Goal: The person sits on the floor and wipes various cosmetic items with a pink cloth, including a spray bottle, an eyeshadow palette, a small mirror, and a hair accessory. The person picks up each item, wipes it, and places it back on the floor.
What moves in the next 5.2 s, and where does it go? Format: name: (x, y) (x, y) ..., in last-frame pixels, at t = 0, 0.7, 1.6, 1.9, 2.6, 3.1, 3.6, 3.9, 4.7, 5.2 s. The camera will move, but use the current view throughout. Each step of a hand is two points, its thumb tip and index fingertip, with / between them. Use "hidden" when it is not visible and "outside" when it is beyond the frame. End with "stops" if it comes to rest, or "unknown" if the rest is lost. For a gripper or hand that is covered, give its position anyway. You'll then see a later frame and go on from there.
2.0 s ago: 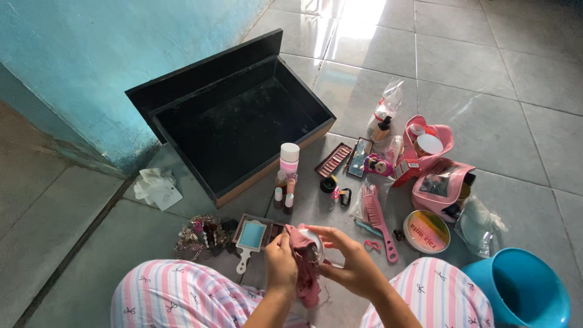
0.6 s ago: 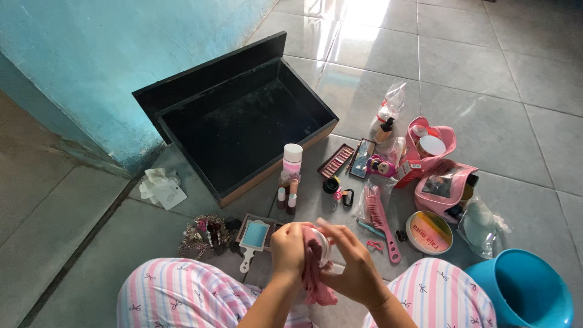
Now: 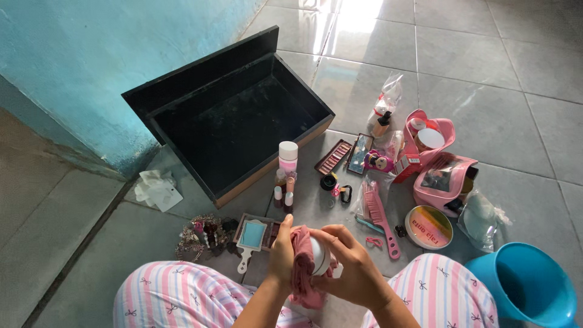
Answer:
pink cloth: (303, 272) (314, 271) (302, 275) (299, 277) (290, 233) (318, 280) (304, 274) (300, 270) (306, 269) (300, 264)
small white round jar: (318, 253) (325, 240) (313, 254) (311, 255) (322, 234) (317, 241) (313, 249) (311, 247) (316, 251) (322, 203)
left hand: (287, 218)/(312, 233) (306, 221)/(317, 216) (301, 222)/(308, 230) (297, 219)/(306, 237) (337, 245)/(306, 212) (335, 244)/(318, 235) (292, 218)/(302, 233) (285, 216)/(308, 229) (302, 232)/(302, 237) (278, 240)/(290, 230)
right hand: (312, 280)/(311, 231) (328, 264)/(327, 218) (316, 276)/(313, 234) (310, 280)/(307, 235) (322, 249)/(328, 220) (324, 273)/(315, 230) (315, 273)/(308, 232) (316, 271)/(313, 230) (310, 267)/(313, 235) (316, 218)/(327, 190)

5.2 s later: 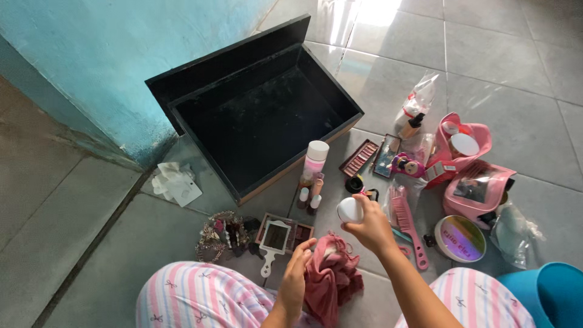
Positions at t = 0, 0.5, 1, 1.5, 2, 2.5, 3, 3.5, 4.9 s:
pink cloth: (331, 278) (336, 275) (338, 268) (336, 267) (329, 272) (323, 252) (309, 281) (309, 265) (309, 265)
small white round jar: (350, 210) (331, 201) stops
thick black scrunchie: (353, 185) (353, 185) (353, 185) (380, 192) (278, 211) (209, 226) (218, 232) stops
left hand: (305, 250)/(317, 239) (325, 262)/(326, 240) (322, 247)/(339, 248) (320, 244)/(339, 245) (306, 236)/(322, 236) (300, 235)/(313, 237) (291, 235)/(287, 246) (212, 203)/(217, 204) (322, 227)/(325, 228)
right hand: (343, 227)/(355, 197) (333, 213)/(336, 187) (358, 197)/(358, 186) (387, 191)/(386, 192) (285, 208)/(284, 207) (213, 232)/(204, 228) (261, 219)/(256, 214) (373, 205)/(373, 200) (423, 198)/(416, 194)

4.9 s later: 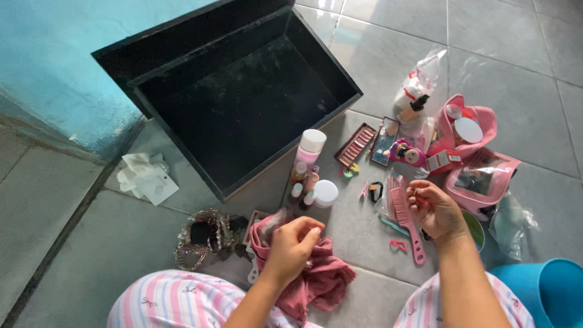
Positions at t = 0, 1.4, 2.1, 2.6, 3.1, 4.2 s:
thin black hair tie: (375, 191) (367, 198) (385, 199) (374, 201) (333, 197) (336, 220)
small pink hair clip: (363, 191) (379, 195) (374, 211) (381, 216) (351, 196) (343, 222)
yellow-green hair accessory: (352, 170) (352, 170) (352, 170) (352, 170) (352, 170) (345, 192)
left hand: (317, 229)/(320, 229) (365, 198)/(361, 200) (357, 200)/(366, 196) (365, 197)/(362, 186) (341, 185)/(339, 174) (335, 216)/(339, 207)
right hand: (422, 190)/(415, 185) (372, 195)/(380, 192) (394, 192)/(391, 183) (395, 196)/(382, 181) (361, 186)/(367, 189) (347, 196)/(354, 191)

